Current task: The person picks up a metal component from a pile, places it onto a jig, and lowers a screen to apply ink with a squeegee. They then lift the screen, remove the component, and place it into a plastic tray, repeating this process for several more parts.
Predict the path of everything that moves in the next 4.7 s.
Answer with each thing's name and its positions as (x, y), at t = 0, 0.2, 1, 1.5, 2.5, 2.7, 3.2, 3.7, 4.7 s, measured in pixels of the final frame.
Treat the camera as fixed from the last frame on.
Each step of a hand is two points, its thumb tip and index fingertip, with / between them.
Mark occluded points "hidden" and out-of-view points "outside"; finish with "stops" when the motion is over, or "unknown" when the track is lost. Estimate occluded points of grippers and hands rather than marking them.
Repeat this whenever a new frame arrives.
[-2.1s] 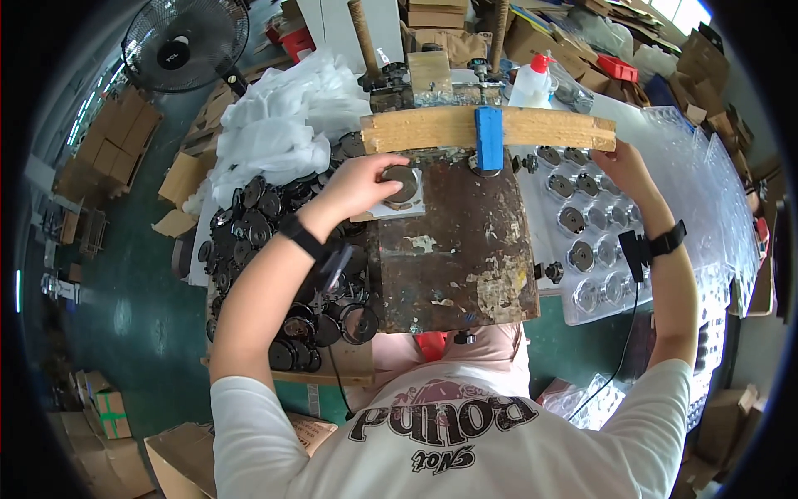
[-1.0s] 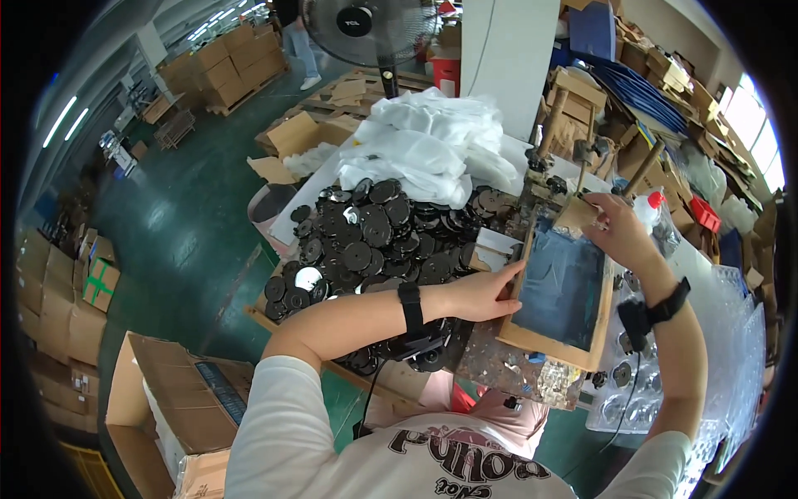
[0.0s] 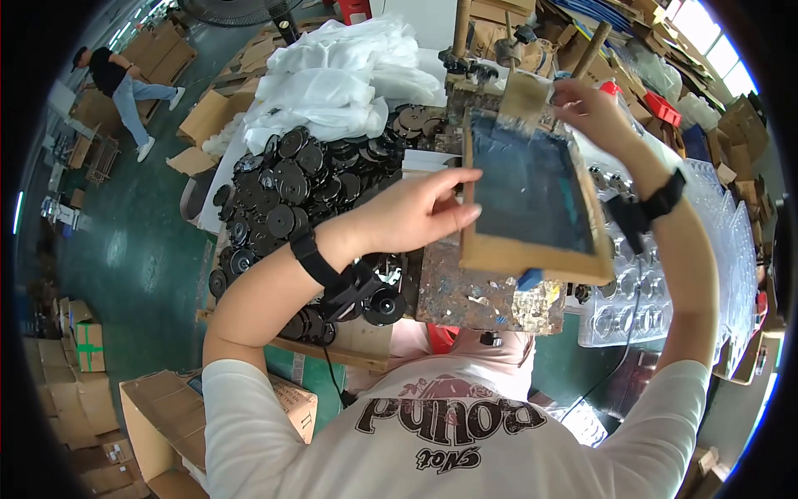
wooden printing screen: (532, 193) (569, 158) (589, 143) (589, 143) (589, 143) (589, 143) (589, 143) (585, 142) (514, 202)
wooden squeegee: (525, 100) (526, 71) (526, 71) (526, 71) (526, 71) (526, 71) (526, 71) (526, 71) (499, 176)
dark round metal disc: hidden hidden (459, 164) (624, 211) hidden hidden (641, 221) stops
dark round metal disc: hidden hidden hidden hidden (362, 222) (369, 200) (462, 164) (462, 176) hidden
left hand: (470, 218)/(475, 161) (477, 183)/(491, 121) (375, 211)/(368, 187) (376, 196)/(365, 182) (354, 234)/(365, 218) (371, 211)/(379, 194) (462, 165)/(469, 150) (459, 177)/(467, 156) (460, 238)/(454, 185)
right hand: (560, 115)/(556, 94) (616, 137)/(612, 126) (455, 181)/(461, 161) (620, 209)/(627, 206) (628, 206)/(627, 200) (636, 208)/(635, 202) (635, 186)/(633, 175) (654, 133)/(638, 128) (509, 188)/(506, 169)

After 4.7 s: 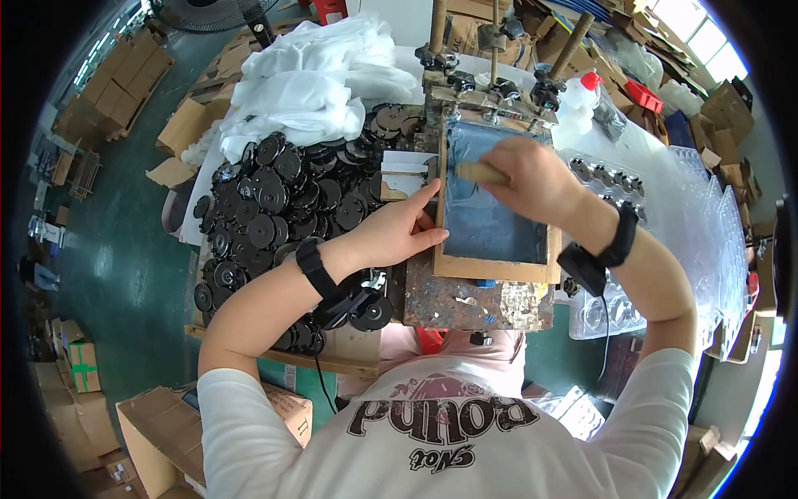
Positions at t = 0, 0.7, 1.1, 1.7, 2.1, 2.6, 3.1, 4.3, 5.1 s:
wooden printing screen: (497, 200) (564, 156) (576, 141) stops
wooden squeegee: (481, 175) (498, 68) stops
dark round metal disc: hidden (445, 177) (445, 177) (538, 166) (643, 218) stops
left hand: (444, 238)/(435, 184) (460, 180)/(470, 120) (385, 188)/(385, 164) (348, 219)/(346, 191) (344, 217)/(342, 188) (349, 219)/(350, 200) (350, 218)/(353, 192) (442, 166)/(434, 154) (444, 190)/(444, 164)
right hand: (492, 186)/(488, 166) (600, 135)/(596, 130) (468, 183)/(477, 165) (519, 176)/(524, 171) (637, 204)/(639, 211) (620, 229)/(619, 249) (622, 229)/(618, 236) stops

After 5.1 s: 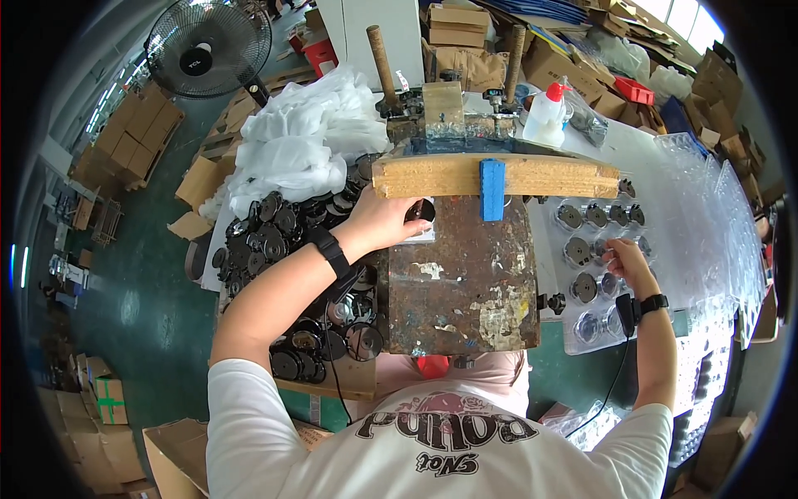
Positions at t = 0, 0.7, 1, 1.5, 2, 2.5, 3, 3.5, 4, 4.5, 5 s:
wooden printing screen: (494, 168) (494, 168) (494, 168) (474, 201) (462, 230) (464, 231) (495, 168) stops
wooden squeegee: (443, 107) (443, 107) (443, 107) (443, 107) (441, 176) (451, 161) (448, 105) stops
dark round metal disc: (421, 211) (412, 211) (416, 212) hidden hidden hidden (402, 216) (405, 210) (561, 227) (590, 330) (588, 327)
dark round metal disc: hidden hidden hidden hidden hidden hidden hidden (356, 240) (321, 236) (353, 231) (425, 211)
left hand: (420, 228)/(419, 205) (415, 221)/(425, 199) (414, 223)/(421, 202) (395, 229)/(406, 196) (419, 294)/(408, 240) (415, 287)/(410, 231) (361, 232)/(359, 195) (351, 254)/(340, 239) (315, 231)/(320, 225) (352, 237)/(355, 214) (429, 205)/(429, 189)

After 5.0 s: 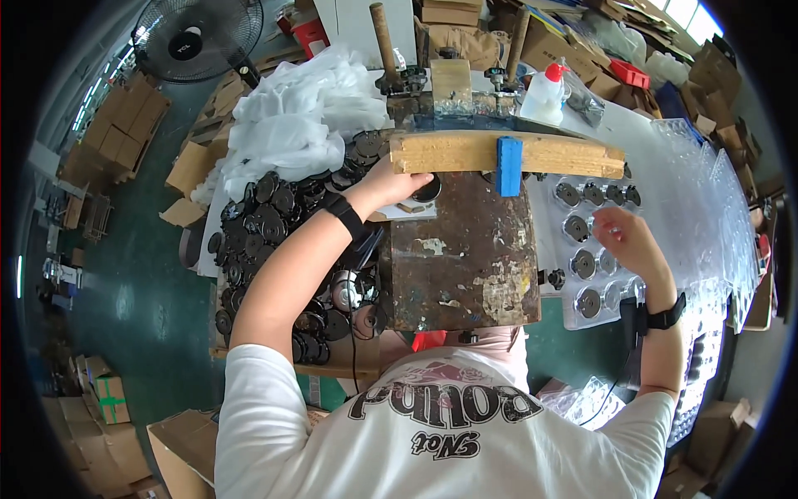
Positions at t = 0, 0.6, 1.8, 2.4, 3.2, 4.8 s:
wooden printing screen: (505, 147) (511, 146) (466, 205) (510, 144) stops
wooden squeegee: (450, 84) (450, 84) (443, 159) (453, 83) stops
dark round metal disc: (425, 187) (416, 192) hidden (400, 194) (453, 185) (602, 226)
dark round metal disc: hidden hidden hidden hidden (362, 248) (422, 186)
left hand: (429, 181)/(428, 165) (403, 199)/(419, 180) (422, 246)/(414, 195) (382, 202)/(391, 172) (358, 241)/(357, 237) (418, 190)/(418, 170)
right hand: (601, 234)/(600, 221) (595, 104)/(573, 120) (465, 172)/(453, 152) (521, 181)/(516, 160) (445, 184)/(447, 173) (605, 183)/(602, 170)

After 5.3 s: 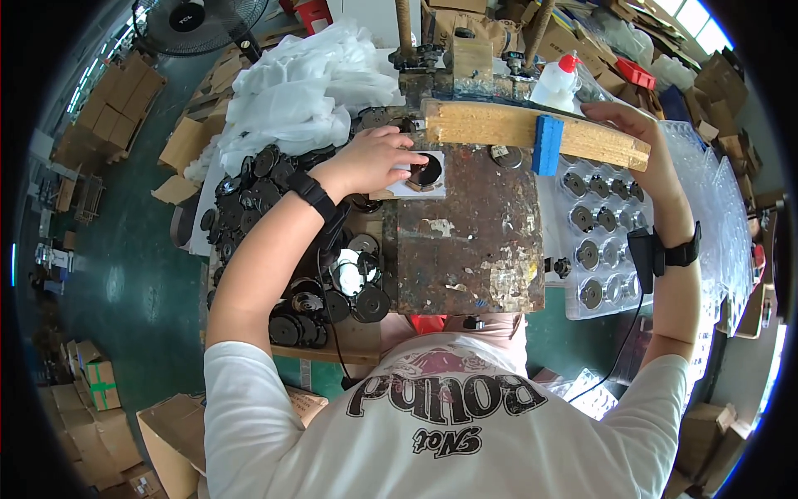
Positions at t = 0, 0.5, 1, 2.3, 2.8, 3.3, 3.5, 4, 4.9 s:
wooden printing screen: (534, 126) (478, 183) (478, 186) (532, 129) (532, 129) (532, 129) (532, 129) (532, 126) (485, 184)
wooden squeegee: (473, 64) (471, 106) (463, 189) (465, 63) stops
dark round metal disc: (425, 170) hidden hidden (421, 162) (607, 187) (628, 219) stops
dark round metal disc: hidden hidden hidden (281, 197) (278, 198) (375, 170) (417, 167) (428, 169) (424, 167)
left hand: (407, 173)/(419, 154) (425, 217)/(419, 174) (430, 224)/(422, 176) (291, 209)/(269, 192) (277, 195)/(269, 188) (379, 168)/(379, 153) (417, 164)/(415, 149) (422, 178)/(435, 157) (425, 207)/(425, 169)
right hand: (602, 138)/(589, 110) (491, 114)/(480, 92) (480, 195)/(470, 174) (418, 173)/(423, 153) (594, 188)/(597, 179) (632, 203)/(636, 195) (630, 186)/(631, 176) (606, 132)/(599, 111) (515, 116)/(499, 87)

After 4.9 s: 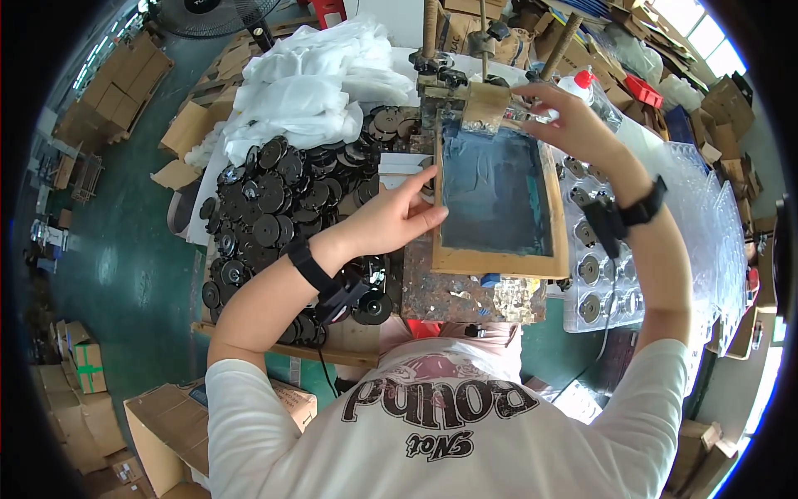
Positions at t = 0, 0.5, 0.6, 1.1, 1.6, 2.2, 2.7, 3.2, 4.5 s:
wooden printing screen: (497, 193) (536, 160) (551, 150) (556, 147) (507, 193) (490, 196) (529, 172) (549, 145) (549, 145)
wooden squeegee: (485, 107) (485, 107) (485, 107) (485, 107) (485, 107) (474, 199) (500, 75) stops
dark round metal disc: (438, 172) (437, 171) (437, 171) (440, 174) hidden hidden hidden (433, 168) (648, 239)
dark round metal disc: hidden hidden hidden hidden hidden hidden hidden (291, 168) (421, 167)
left hand: (437, 213)/(438, 174) (431, 177)/(436, 145) (435, 168)/(437, 141) (439, 176)/(442, 163) (431, 206)/(427, 170) (439, 234)/(432, 187) (452, 184)/(460, 130) (297, 185)/(285, 150) (419, 168)/(428, 145)
right hand: (532, 129)/(518, 98) (587, 117)/(574, 94) (605, 136)/(592, 127) (652, 136)/(617, 142) (562, 167)/(552, 142) (490, 206)/(486, 188) (584, 116)/(582, 103) (432, 181)/(440, 155) (631, 183)/(632, 173)

